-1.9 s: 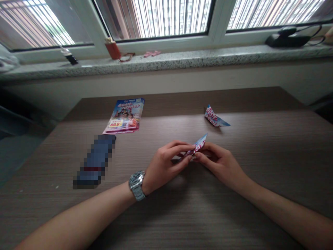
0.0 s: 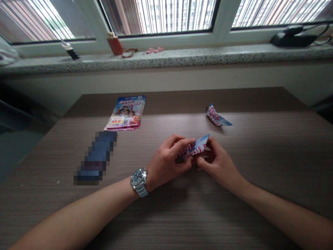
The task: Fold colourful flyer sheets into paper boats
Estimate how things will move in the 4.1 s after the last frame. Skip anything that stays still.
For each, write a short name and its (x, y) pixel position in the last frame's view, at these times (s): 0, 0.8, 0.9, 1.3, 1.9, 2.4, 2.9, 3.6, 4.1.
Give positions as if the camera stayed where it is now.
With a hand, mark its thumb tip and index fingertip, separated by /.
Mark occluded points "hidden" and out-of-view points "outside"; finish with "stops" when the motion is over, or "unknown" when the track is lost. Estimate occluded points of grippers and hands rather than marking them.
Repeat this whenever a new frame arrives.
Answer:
colourful paper boat: (195, 149) (193, 151) (193, 152) (193, 153) (193, 151) (195, 150) (192, 144) (195, 141) (217, 121)
left hand: (189, 157)/(195, 141) (186, 159)/(193, 145) (186, 160)/(193, 148) (185, 162)/(195, 147) (186, 158)/(195, 144) (185, 155)/(197, 145) (178, 145)/(181, 138) (178, 145)/(180, 135) (188, 138)/(191, 129)
right hand: (196, 158)/(198, 148) (194, 162)/(198, 152) (194, 163)/(197, 155) (194, 164)/(194, 156) (194, 162)/(196, 150) (200, 154)/(200, 146) (206, 152)/(205, 145) (211, 148)/(207, 144) (229, 127)/(229, 123)

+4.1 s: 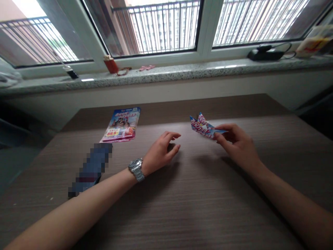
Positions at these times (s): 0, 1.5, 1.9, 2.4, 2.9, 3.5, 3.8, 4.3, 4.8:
colourful paper boat: (204, 129) (195, 145) (194, 146) (191, 145) (185, 152) (185, 154) stops
colourful paper boat: (201, 119) (199, 120) (187, 128) (179, 155) (181, 160) stops
left hand: (179, 147)/(182, 138) (193, 125)/(193, 124) (179, 131)/(180, 128) (173, 157)/(176, 134) (173, 161)/(180, 151) stops
right hand: (215, 135)/(216, 131) (208, 149)/(205, 144) (208, 150)/(205, 145) (207, 149)/(203, 143) (201, 157)/(196, 154) (199, 162)/(189, 151) (197, 162)/(186, 151) (198, 162)/(186, 154) (194, 163)/(186, 150)

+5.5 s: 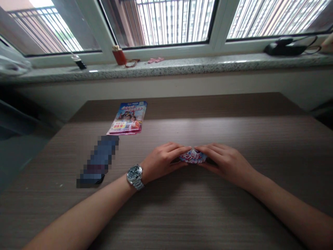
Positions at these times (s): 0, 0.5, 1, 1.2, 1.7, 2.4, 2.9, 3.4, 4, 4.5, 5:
colourful paper boat: (193, 153) (194, 152) (194, 153) (193, 151) (210, 127) (231, 117) stops
colourful paper boat: (193, 158) (193, 158) (193, 158) (193, 156) (209, 131) (228, 120) stops
left hand: (187, 164)/(192, 149) (186, 162)/(193, 150) (184, 159)/(191, 149) (183, 159)/(190, 148) (179, 150)/(183, 137) (178, 152)/(183, 143) (178, 152)/(183, 144) (178, 152)/(183, 144) (179, 152)/(183, 145) (175, 147)/(179, 139) (159, 139)/(157, 126)
right hand: (202, 162)/(197, 152) (202, 164)/(196, 150) (208, 160)/(204, 153) (209, 159)/(203, 154) (223, 135)/(222, 131) (236, 124)/(236, 121) (233, 124)/(236, 119) (231, 125)/(233, 121) (206, 149)/(206, 151) stops

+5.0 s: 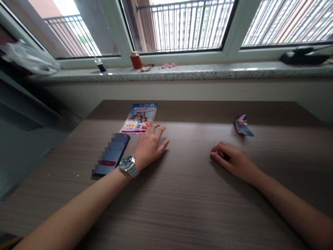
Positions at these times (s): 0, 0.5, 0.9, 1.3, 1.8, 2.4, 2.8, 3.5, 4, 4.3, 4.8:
colourful flyer sheet: (140, 118) (141, 119) (155, 124) (183, 136) (195, 141) (200, 142) (202, 149) (201, 151) (203, 152) (203, 150) (201, 145)
left hand: (168, 141)/(167, 127) (162, 144)/(159, 132) (171, 154)/(171, 141) (188, 180)/(194, 162) (193, 189)/(202, 173) (196, 164)/(193, 145) (200, 163)/(196, 143) (202, 160)/(199, 139) (202, 159)/(201, 141) (200, 157)/(201, 145) (198, 156)/(198, 144)
right hand: (213, 155)/(213, 157) (214, 154)/(212, 157) (214, 154)/(212, 157) (213, 154)/(212, 157) (214, 154)/(209, 150) (208, 163)/(200, 151) (207, 158)/(201, 144) (206, 154)/(205, 139) (210, 153)/(209, 138) (212, 152)/(209, 138) (208, 162)/(202, 148)

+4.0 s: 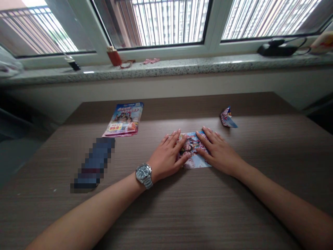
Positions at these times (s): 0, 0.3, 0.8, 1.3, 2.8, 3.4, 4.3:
colourful flyer sheet: (191, 149) (190, 147) (188, 142) (188, 145) (187, 143) (185, 143) (188, 145)
left hand: (190, 156)/(188, 137) (188, 155)/(189, 142) (186, 153)/(185, 141) (184, 152)/(186, 140) (186, 165)/(191, 145) (186, 164)/(190, 153) (182, 151)/(183, 137)
right hand: (198, 149)/(196, 134) (200, 147)/(196, 134) (196, 159)/(190, 144) (199, 163)/(189, 148) (201, 170)/(192, 147) (206, 154)/(201, 154) (203, 147)/(199, 135)

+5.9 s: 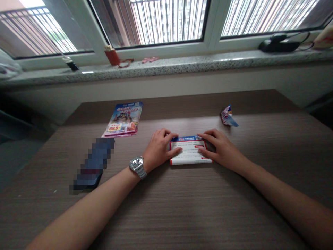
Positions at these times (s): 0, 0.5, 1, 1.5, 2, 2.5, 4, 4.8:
right hand: (201, 149)/(196, 136) (201, 150)/(197, 138) (201, 150)/(197, 138) (200, 150)/(197, 136) (201, 149)/(200, 138) stops

